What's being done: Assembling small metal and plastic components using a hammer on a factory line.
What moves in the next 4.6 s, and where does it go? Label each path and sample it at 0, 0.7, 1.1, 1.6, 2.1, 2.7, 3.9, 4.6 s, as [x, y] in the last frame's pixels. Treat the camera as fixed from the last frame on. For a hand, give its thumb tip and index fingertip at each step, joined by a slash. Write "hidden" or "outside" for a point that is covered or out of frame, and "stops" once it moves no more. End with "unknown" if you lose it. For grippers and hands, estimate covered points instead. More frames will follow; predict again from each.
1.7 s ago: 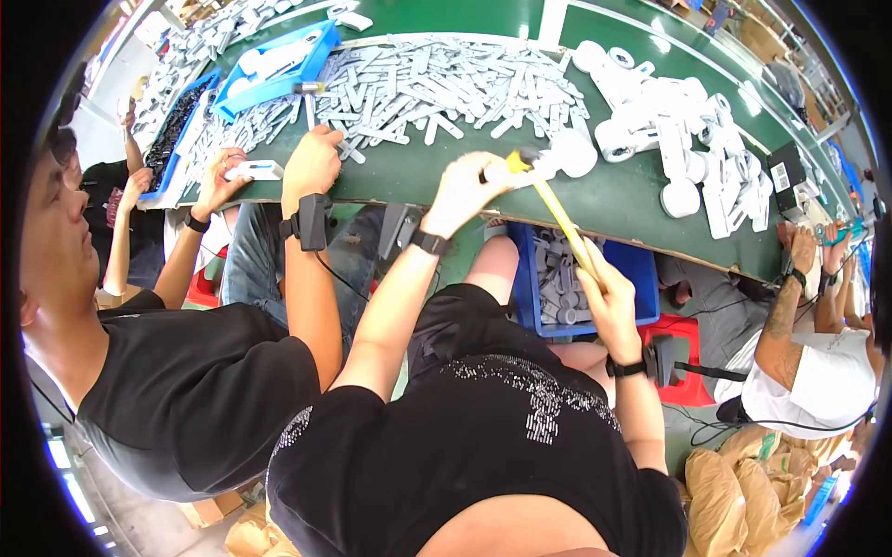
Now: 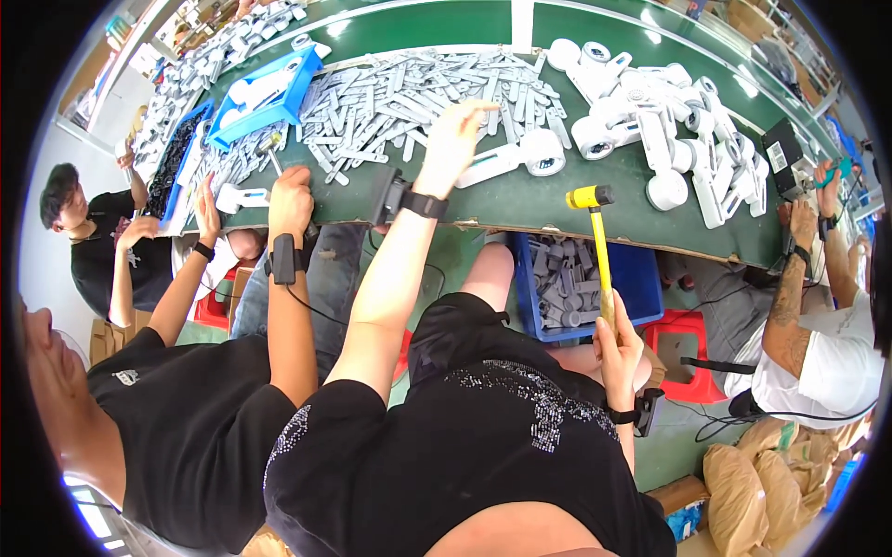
yellow-handled mallet: [601, 248] hidden hidden [572, 210] [564, 192] [569, 186] [526, 197] [530, 205]
left hand: [480, 113]/[484, 98] [494, 147]/[507, 135] [501, 151]/[500, 144] [504, 162]/[504, 149] [502, 166]/[501, 156] [506, 168]/[507, 161] [495, 186]/[479, 172] [497, 185]/[480, 172]

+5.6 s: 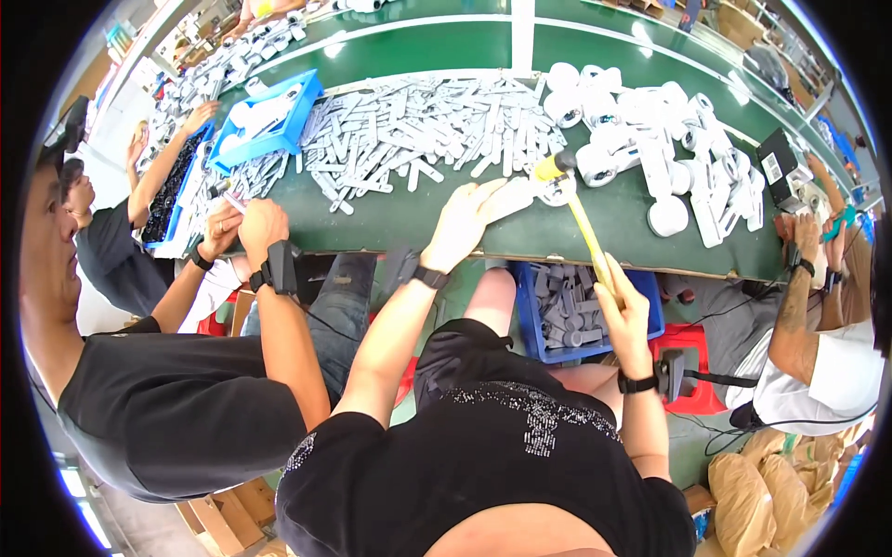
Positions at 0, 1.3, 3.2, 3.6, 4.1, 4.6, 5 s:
yellow-handled mallet: [584, 226] [693, 296] [608, 287] stops
white handheld fan housing: [527, 192] [412, 67] stops
white handheld fan housing: [661, 188] [664, 194] [536, 202] stops
left hand: [493, 201]/[501, 179] [648, 183]/[667, 179] [510, 220]/[503, 197] [499, 160]/[510, 145] [535, 159]/[538, 154] [514, 192]/[517, 183] [508, 200]/[514, 185]
right hand: [598, 287]/[607, 254] [660, 350]/[677, 329] [594, 358]/[608, 329] stops

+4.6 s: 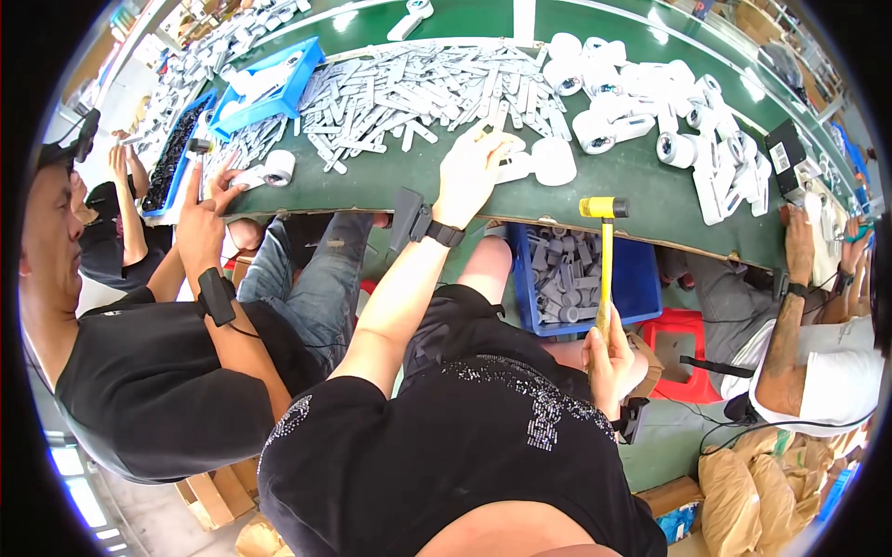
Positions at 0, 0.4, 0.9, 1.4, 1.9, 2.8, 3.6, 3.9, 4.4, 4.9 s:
yellow-handled mallet: [606, 259] [608, 259] [593, 239] [572, 203] [585, 188] [531, 206] [518, 210] [533, 205] [567, 217] [587, 234]
white handheld fan housing: [527, 164] [527, 164] [528, 166] [532, 168] [530, 169] [535, 166] [533, 167] [535, 165] [514, 161] [493, 150]
gray plastic cover strip: [499, 153] [505, 160] [508, 169] [508, 173] [509, 173] [512, 171] [508, 169] [506, 168] hidden hidden
left hand: [508, 153]/[512, 145] [502, 162]/[508, 146] [506, 171]/[512, 153] [504, 168]/[509, 157] [505, 172]/[510, 166] [500, 184]/[487, 171] [497, 181]/[488, 163] [496, 183]/[483, 170] [476, 162]/[479, 152] [433, 135]/[425, 130]
right hand: [591, 331]/[608, 302] [591, 331]/[608, 301] [586, 313]/[603, 279] [590, 258]/[596, 222] [604, 253]/[606, 215] [572, 264]/[573, 223] [562, 270]/[562, 232] [560, 269]/[561, 231] [579, 291]/[589, 256] [586, 312]/[599, 279]

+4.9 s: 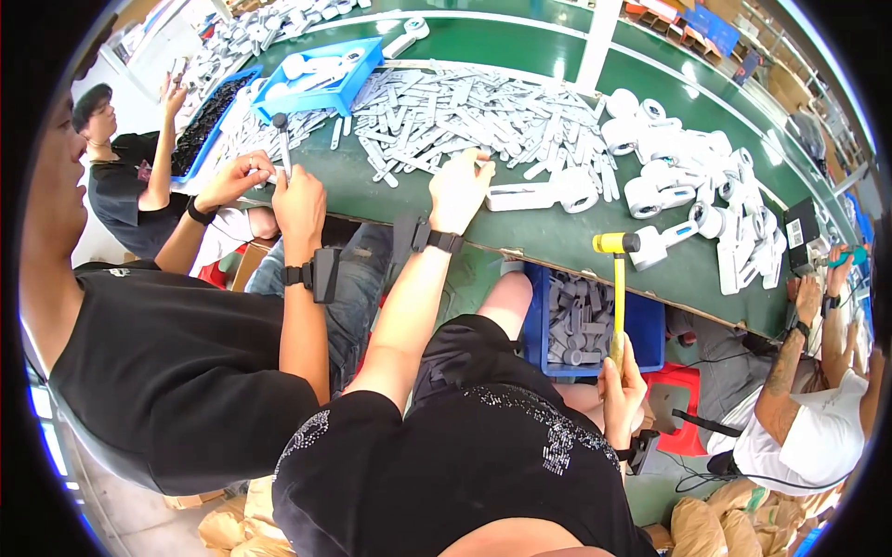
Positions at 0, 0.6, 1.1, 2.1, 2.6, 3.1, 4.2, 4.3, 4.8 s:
yellow-handled mallet: [619, 290] [608, 286] [615, 294] [586, 232] [588, 226] [590, 226] [542, 235] [565, 230] [543, 234]
gray plastic cover strip: hidden hidden [531, 172] [536, 195] [536, 195] [525, 194] [531, 195] [524, 195] [533, 192]
left hand: [491, 168]/[482, 160] [484, 151]/[491, 140] [528, 169]/[530, 164] [532, 189]/[532, 181] [535, 190]/[533, 183] [520, 204]/[513, 187] [523, 206]/[493, 161] stops
right hand: [607, 362]/[623, 333] [597, 357]/[613, 328] [599, 364]/[616, 336] [602, 292]/[612, 258] [612, 284]/[616, 250] [604, 291]/[614, 255] [572, 294]/[576, 258] [581, 297]/[588, 263] [567, 293]/[570, 260]

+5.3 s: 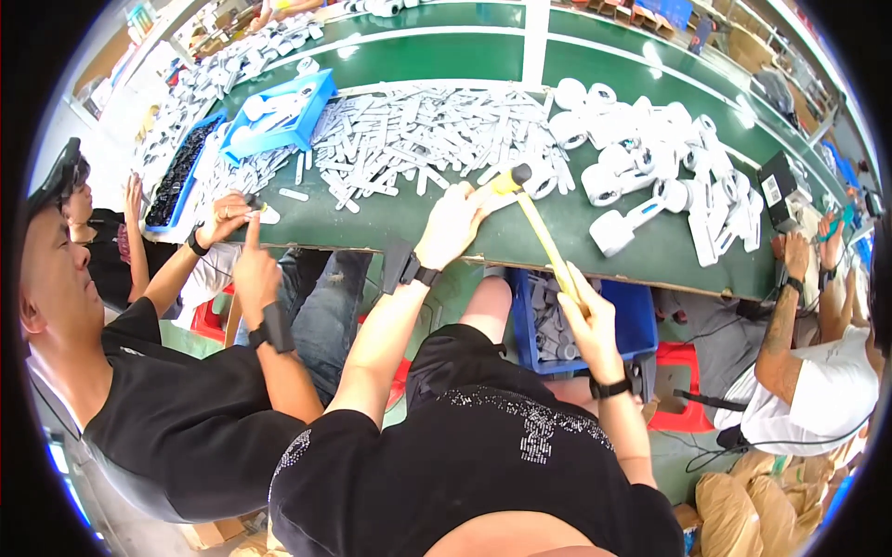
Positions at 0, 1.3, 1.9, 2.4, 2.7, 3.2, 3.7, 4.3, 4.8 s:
yellow-handled mallet: [541, 230] [679, 334] [632, 303] [627, 295] [631, 301] [632, 300] [601, 267] [577, 238] [573, 237]
white handheld fan housing: [510, 189] [456, 58] stops
white handheld fan housing: [627, 223] [642, 220] [532, 206] [532, 206] [532, 206] [534, 203] stops
left hand: [483, 209]/[487, 184] [633, 228]/[633, 219] [503, 201]/[509, 208] [513, 174]/[503, 164] [515, 183]/[517, 170] [518, 208]/[517, 193] [516, 212]/[523, 196] [516, 216]/[515, 208] [520, 216]/[519, 209]
right hand: [562, 298]/[569, 266] [644, 388]/[661, 368] [610, 371]/[626, 345] [605, 364]/[620, 338] [608, 368]/[624, 341] [609, 367]/[624, 340] [599, 338]/[612, 307] [596, 292]/[603, 259] [603, 288]/[607, 254]

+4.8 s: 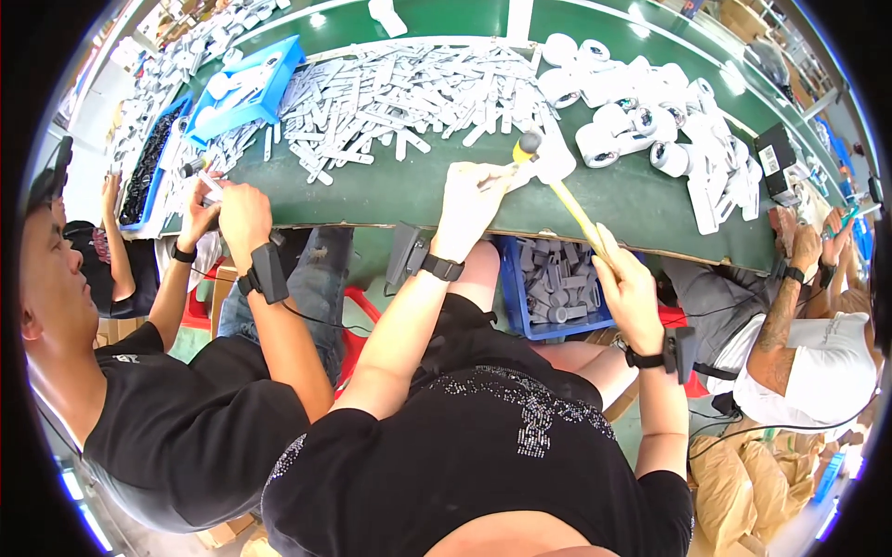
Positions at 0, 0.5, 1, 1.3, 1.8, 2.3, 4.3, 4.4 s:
yellow-handled mallet: [569, 202] [580, 192] [550, 207] [538, 211] [549, 210] [521, 224] [582, 249] [582, 249]
white handheld fan housing: [531, 167] [526, 167] [524, 172] [524, 169] [525, 171] [529, 165] [498, 159] [498, 159]
left hand: [509, 179]/[508, 172] [494, 184]/[483, 174] [494, 186]/[484, 176] [496, 190]/[477, 179] [497, 192]/[483, 180] [494, 189]/[473, 181] [460, 110]/[459, 106] [462, 117]/[461, 112]
right hand: [602, 257]/[606, 221] [595, 265]/[603, 231] [580, 272]/[583, 234] [569, 280]/[571, 242] [572, 282]/[576, 245] [558, 284]/[560, 249] [582, 323]/[593, 292] [581, 324]/[593, 293]

